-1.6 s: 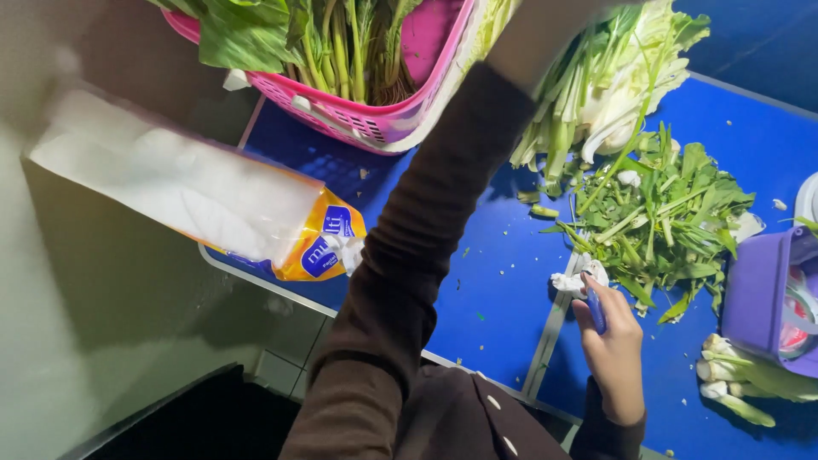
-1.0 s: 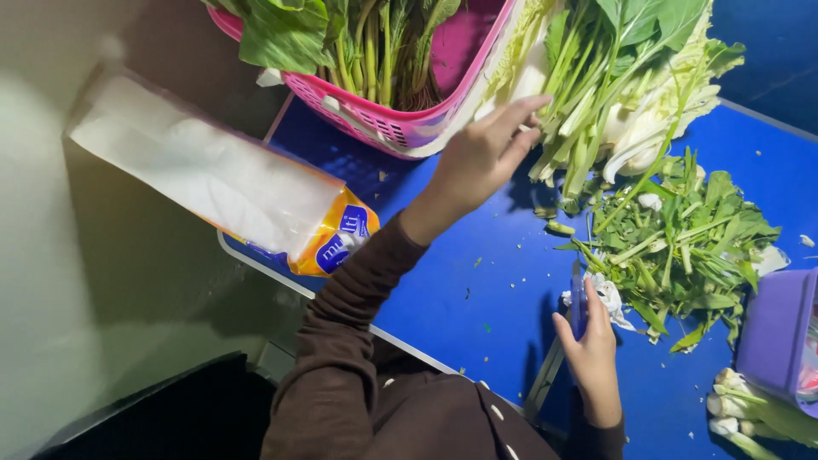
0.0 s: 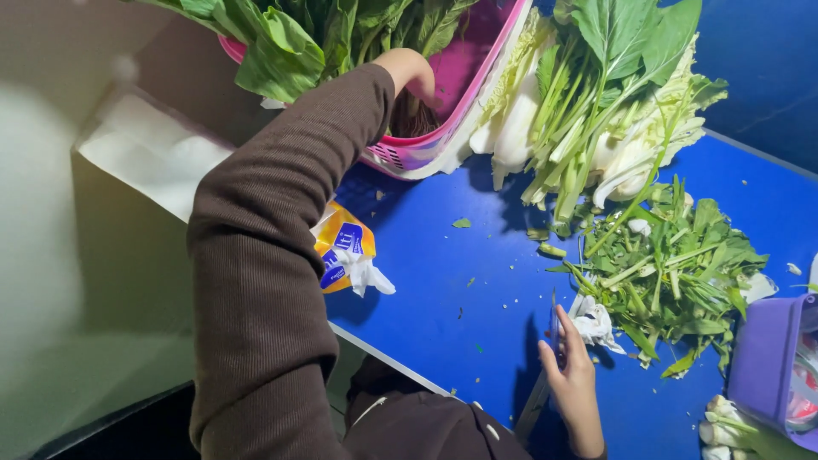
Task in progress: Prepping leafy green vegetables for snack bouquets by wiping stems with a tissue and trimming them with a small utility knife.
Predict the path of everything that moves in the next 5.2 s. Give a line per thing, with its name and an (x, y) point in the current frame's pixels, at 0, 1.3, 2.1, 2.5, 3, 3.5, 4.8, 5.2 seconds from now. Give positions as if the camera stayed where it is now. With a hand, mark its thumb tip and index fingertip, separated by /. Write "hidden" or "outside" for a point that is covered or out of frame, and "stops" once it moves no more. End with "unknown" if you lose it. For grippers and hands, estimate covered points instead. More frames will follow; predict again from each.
blue utility knife: (555, 330) (519, 369) (484, 359) (559, 310) (505, 279) (550, 278) (502, 300) (476, 307)
crumpled white tissue: (594, 323) (594, 323) (594, 323) (594, 323) (594, 323) (594, 323) (594, 323) (605, 336)
leafy green sprig: hidden (392, 75) (540, 212) (500, 206) (498, 197) (496, 201) (501, 201) (508, 208)
short cut stem piece: (552, 250) (552, 250) (552, 250) (552, 250) (552, 250) (581, 259) (563, 279) (563, 279)
left hand: (444, 109)/(422, 88) (418, 193)/(413, 159) (513, 287)/(540, 291) (494, 285)/(509, 251) (495, 277)/(506, 241) (492, 278)/(502, 245) (490, 277)/(497, 251) (485, 284)/(502, 249)
right hand: (543, 344)/(559, 308) (527, 353)/(534, 316) (488, 353)/(488, 316) (566, 328)/(597, 299) (508, 300)/(522, 262) (568, 287)/(583, 271) (508, 320)/(522, 292) (584, 347)/(598, 326)

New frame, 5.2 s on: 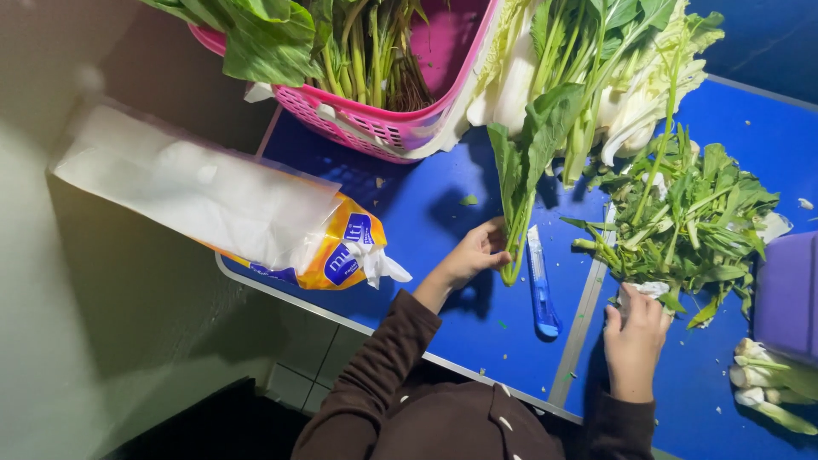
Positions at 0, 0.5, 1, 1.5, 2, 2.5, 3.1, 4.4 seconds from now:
crumpled white tissue: (647, 293) (543, 265) (529, 250) (535, 264) (515, 247) (584, 285) (616, 304) (616, 304)
leafy green sprig: (521, 176) (523, 181) (521, 176) (498, 191) (507, 191) (516, 197) (508, 186) (481, 223)
single green leaf with stem: hidden hidden hidden hidden hidden hidden (570, 183) (694, 292)
left hand: (509, 258)/(519, 220) (522, 269)/(525, 219) (523, 268)/(521, 217) (506, 271)/(526, 221) (521, 266)/(534, 237) (524, 273)/(534, 243) (530, 269)/(528, 228) (545, 266)/(515, 239)
right hand: (613, 309)/(625, 286) (542, 286)/(554, 262) (523, 275)/(523, 267) (558, 278)/(556, 272) (529, 281)/(523, 266) (559, 293)/(561, 280) (544, 274)/(548, 271) (577, 275)/(588, 283)

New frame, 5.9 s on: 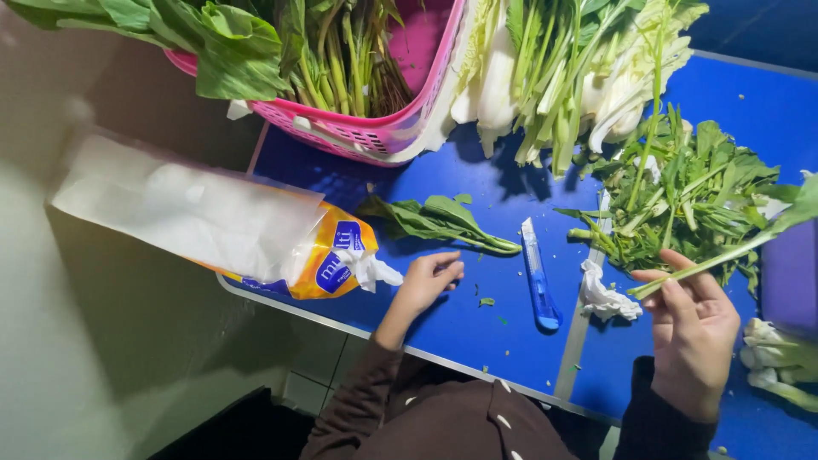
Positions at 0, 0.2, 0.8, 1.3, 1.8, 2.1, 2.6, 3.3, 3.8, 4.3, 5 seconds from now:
crumpled white tissue: (606, 296) (606, 296) (590, 287) (556, 297) (518, 294) (519, 300) (529, 303) (520, 300) (522, 310) (601, 323) (589, 327)
single green leaf with stem: (748, 243) (685, 203) (503, 196) (500, 195) (492, 190) (479, 186) (472, 178) (473, 180) (483, 182) (543, 192) (570, 243)
left hand: (461, 266)/(461, 252) (475, 271)/(479, 251) (523, 272)/(522, 260) (529, 262)/(528, 250) (524, 262)/(522, 245) (519, 255)/(516, 244) (511, 240)/(507, 228) (517, 243)/(514, 230) (527, 252)/(522, 245) (536, 272)/(530, 260) (555, 313)/(546, 274)
right hand: (662, 278)/(664, 252) (601, 288)/(589, 269) (592, 273)/(612, 268) (545, 288)/(542, 284) (532, 285)/(523, 278) (531, 294)/(523, 279) (544, 296)/(538, 284) (536, 292)/(528, 279) (540, 300)/(534, 289) (575, 298)/(571, 283) (569, 263)/(573, 263)

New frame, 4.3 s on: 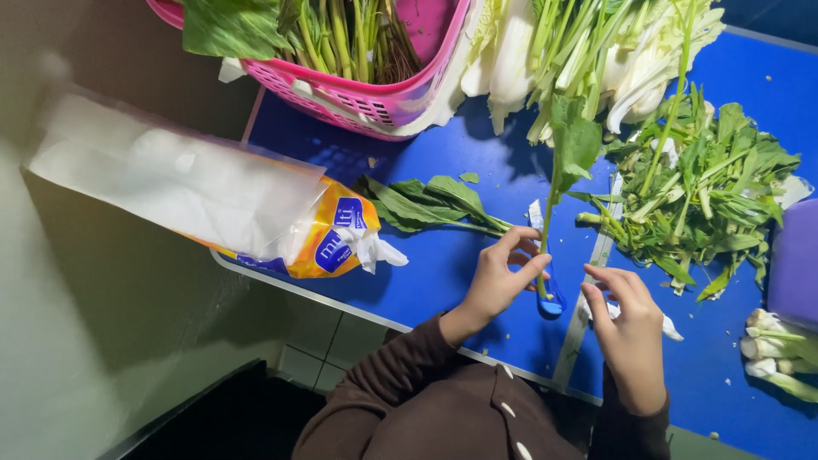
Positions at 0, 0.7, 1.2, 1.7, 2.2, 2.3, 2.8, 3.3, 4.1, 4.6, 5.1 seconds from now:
leafy green sprig: (432, 207) (432, 207) (432, 207) (432, 207) (432, 207) (432, 207) (432, 207) (428, 207) (464, 222) (491, 223) (475, 224)
single green leaf with stem: (562, 172) (585, 228) (565, 242) (565, 244) (632, 228) (708, 207) (750, 144) stops
left hand: (548, 257)/(541, 244) (565, 300)/(557, 258) (554, 255)/(552, 257) (549, 253)/(552, 255) (533, 246)/(549, 238) (522, 245)/(538, 237) (478, 219)/(486, 215) (455, 219)/(464, 217) (538, 276)/(531, 243) (539, 276)/(539, 253) (519, 258)/(516, 251)
right hand: (586, 285)/(583, 269) (582, 248)/(587, 248) (579, 256)/(584, 244) (581, 259)/(580, 256) (637, 256)/(647, 258) (715, 238)/(729, 246) (584, 238)/(584, 215) (492, 233)/(499, 228) (530, 277)/(529, 268) (542, 278)/(541, 263) (549, 271)/(547, 267)

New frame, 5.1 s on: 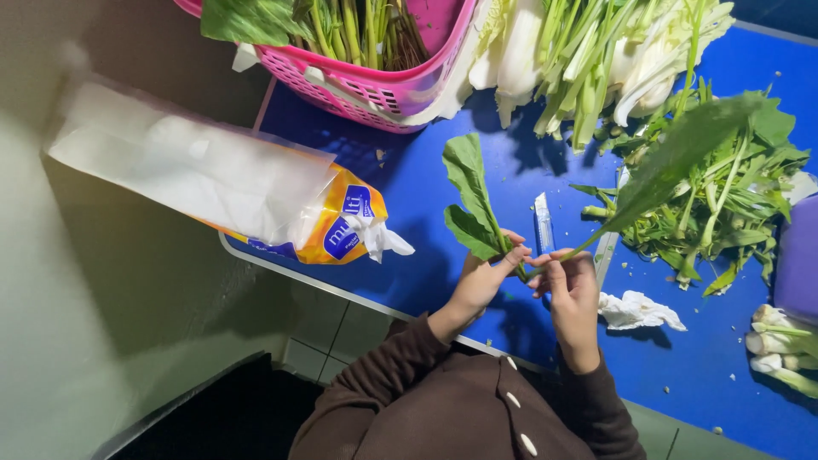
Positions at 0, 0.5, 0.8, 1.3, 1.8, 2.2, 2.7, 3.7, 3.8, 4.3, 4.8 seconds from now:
leafy green sprig: (479, 211) (454, 220) (464, 220) (453, 202) (439, 213) stops
broad green leaf with stem: (665, 160) (729, 272) (744, 302) (775, 309) (645, 199) (570, 207) (589, 235) (635, 107) (634, 107) (622, 129) (653, 129)
left hand: (523, 247)/(520, 240) (500, 234)/(503, 230) (511, 234)/(513, 227) (488, 215)/(479, 198) (507, 240)/(511, 220) (545, 246)/(540, 249) (553, 258)/(553, 260) (599, 112)/(555, 136) (599, 112)/(569, 139) (587, 121)/(576, 92) (629, 170)/(625, 90)
right hand: (552, 259)/(551, 255) (612, 265)/(614, 259) (631, 277)/(637, 270) (744, 302)/(766, 276) (563, 295)/(546, 271) (544, 300)/(565, 257) (594, 263)/(621, 233) (656, 145)/(695, 111) (654, 150)/(694, 115) (660, 153)/(705, 103) (673, 150)/(713, 108)

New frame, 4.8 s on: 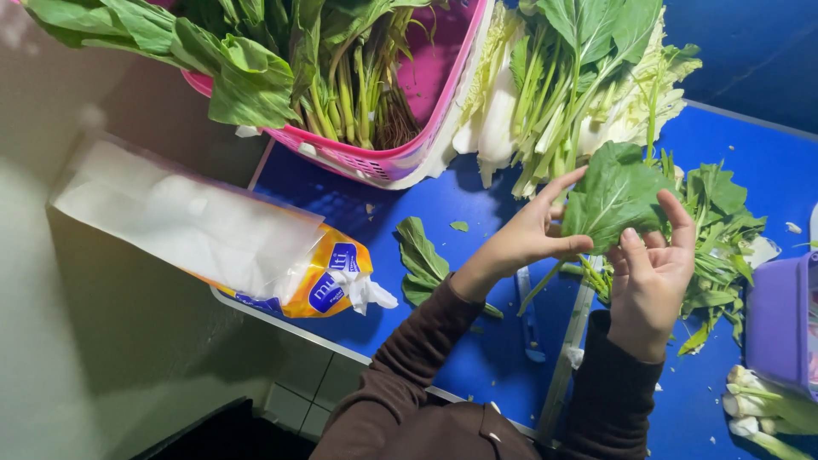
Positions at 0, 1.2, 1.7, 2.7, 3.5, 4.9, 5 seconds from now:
crumpled white tissue: (575, 358) (584, 362) (550, 339) (506, 308) (504, 326) (600, 360) (595, 357)
broad green leaf with stem: (611, 207) (568, 165) (565, 128) (554, 129) (559, 127) (572, 65) (572, 65)
left hand: (591, 244)/(587, 170) (559, 207)/(541, 147) (544, 191)/(528, 151) (541, 196)/(531, 158) (542, 193)/(533, 158) (545, 155)/(539, 104) (516, 141)/(503, 87)
right hand: (628, 228)/(661, 193) (573, 351)/(579, 326) (562, 314)/(560, 312) (523, 276)/(523, 284) (513, 300)/(511, 304) (606, 334)/(601, 335) (591, 338)/(595, 334)

